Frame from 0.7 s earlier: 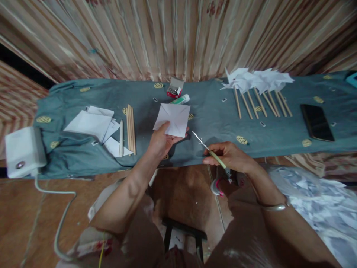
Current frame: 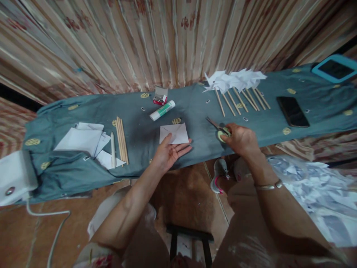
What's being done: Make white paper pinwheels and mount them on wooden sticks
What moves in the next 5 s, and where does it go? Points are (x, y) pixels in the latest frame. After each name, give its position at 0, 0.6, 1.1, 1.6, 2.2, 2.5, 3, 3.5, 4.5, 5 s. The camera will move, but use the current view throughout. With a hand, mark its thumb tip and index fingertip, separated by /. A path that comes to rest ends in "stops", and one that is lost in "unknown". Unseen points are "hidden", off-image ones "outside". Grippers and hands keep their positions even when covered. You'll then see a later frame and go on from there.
green and white glue stick: (164, 109) (164, 109) (164, 109) (164, 109) (164, 109) (164, 109) (164, 109) (164, 109) (184, 118) (185, 120)
white glue stick cap: (153, 117) (153, 117) (153, 117) (153, 117) (153, 117) (153, 117) (153, 117) (154, 117) (168, 131) (152, 131)
left hand: (173, 133)/(181, 133) (176, 155)/(180, 152) (174, 151)/(176, 143) (169, 156)/(172, 148) (165, 159)/(168, 153) (160, 154)/(160, 155) (154, 130)/(149, 117) (158, 119)/(155, 111) (178, 130)/(177, 127) (154, 133)/(156, 124)
right hand: (222, 135)/(225, 129) (215, 127)/(214, 127) (175, 132)/(179, 119) (182, 126)/(181, 119) (185, 124)/(181, 119) (188, 123)/(181, 119) (185, 125)/(181, 120) (186, 127)/(182, 122) (176, 122)/(175, 125) (186, 117)/(182, 125)

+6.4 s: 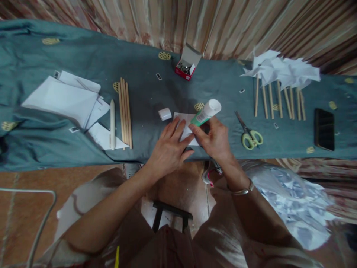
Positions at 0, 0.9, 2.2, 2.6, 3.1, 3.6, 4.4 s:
green and white glue stick: (204, 114) (201, 114) (201, 118) (203, 118) (205, 116) (203, 114) (197, 116)
right hand: (190, 124)/(197, 124) (187, 124)/(196, 126) (187, 129)/(194, 130) (189, 128)/(196, 129) (190, 127)/(197, 127) (188, 124)/(195, 125) (185, 128)/(190, 127)

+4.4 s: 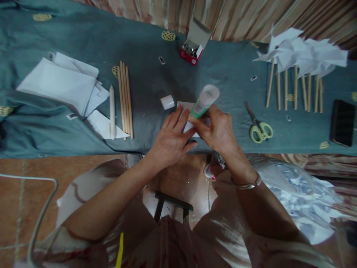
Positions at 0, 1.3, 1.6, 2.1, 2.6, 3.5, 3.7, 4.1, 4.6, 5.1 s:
white paper square with diagonal cuts: (190, 121) (191, 120) (190, 120) (189, 122) (191, 121) (201, 119) (207, 124) stops
green and white glue stick: (202, 104) (210, 101) (207, 100) (203, 105) (204, 107) (243, 91) (242, 93) (236, 98) (234, 101) (233, 102)
white glue stick cap: (167, 102) (167, 102) (167, 102) (167, 102) (167, 102) (167, 102) (167, 102) (175, 106) (191, 111) (192, 111)
left hand: (196, 144)/(196, 130) (196, 144)/(199, 127) (196, 144)/(198, 128) (196, 144)/(195, 131) (195, 144)/(196, 131) (196, 143)/(200, 127) (182, 119)/(179, 94) (178, 112)/(177, 99) (197, 119)/(193, 105) (197, 119)/(194, 105)
right hand: (189, 117)/(195, 117) (193, 114)/(201, 115) (191, 114)/(200, 116) (190, 119)/(195, 117) (193, 121)/(196, 119) (228, 89)/(223, 98) (233, 90)/(228, 97) (228, 98)/(221, 101) (230, 102)/(221, 106) (228, 104)/(219, 108)

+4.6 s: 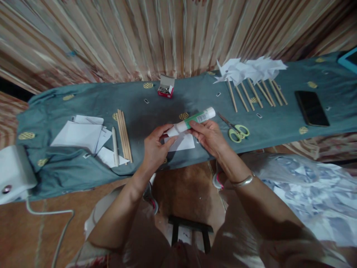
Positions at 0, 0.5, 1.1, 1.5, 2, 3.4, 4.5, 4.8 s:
white paper square with diagonal cuts: (180, 140) (180, 140) (180, 140) (180, 140) (179, 137) (187, 143) stops
green and white glue stick: (195, 120) (195, 121) (191, 123) (185, 125) (155, 124) stops
white glue stick cap: (172, 132) (173, 132) (173, 132) (169, 136) (143, 133) stops
left hand: (178, 136)/(174, 127) (178, 136)/(174, 127) (177, 137)/(175, 128) (176, 139)/(173, 130) (151, 133)/(149, 127) (183, 158)/(186, 157) (184, 157)/(190, 155) (185, 157)/(189, 155)
right hand: (190, 122)/(190, 124) (189, 123)/(190, 125) (182, 127)/(184, 129) (173, 131)/(177, 131) (193, 136)/(188, 135) (198, 154)/(197, 155) (191, 150)/(191, 151) (191, 150)/(191, 150)

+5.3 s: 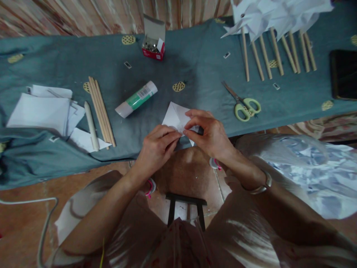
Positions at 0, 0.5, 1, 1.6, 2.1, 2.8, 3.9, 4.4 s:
left hand: (178, 140)/(184, 137) (178, 140)/(183, 138) (177, 140)/(182, 137) (170, 134)/(174, 133) (173, 135)/(176, 132) (180, 144)/(180, 139) (173, 143)/(175, 142) (172, 145)/(174, 144)
right hand: (186, 131)/(185, 131) (186, 132)/(177, 130) (187, 135)/(176, 133) (198, 122)/(187, 113) (198, 127)/(189, 123) (184, 132)/(174, 127) (192, 136)/(190, 134) (188, 137)/(183, 134)

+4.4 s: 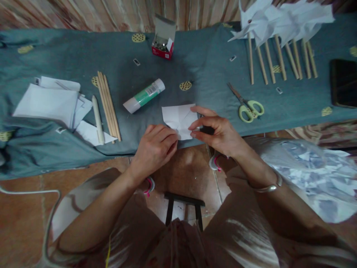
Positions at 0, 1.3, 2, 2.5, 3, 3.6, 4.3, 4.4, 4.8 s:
left hand: (177, 141)/(179, 141) (180, 142)/(185, 135) (182, 141)/(184, 135) (182, 140)/(184, 136) (181, 141)/(185, 136) (182, 140)/(184, 137) (181, 140)/(184, 136) (181, 140)/(183, 135) (178, 137)/(181, 134)
right hand: (193, 134)/(188, 131) (189, 129)/(188, 130) (187, 126)/(185, 128) (186, 126)/(183, 127) (184, 126)/(182, 126) (184, 126)/(181, 124) (183, 131)/(173, 131) (183, 132)/(172, 132) (196, 124)/(184, 118)

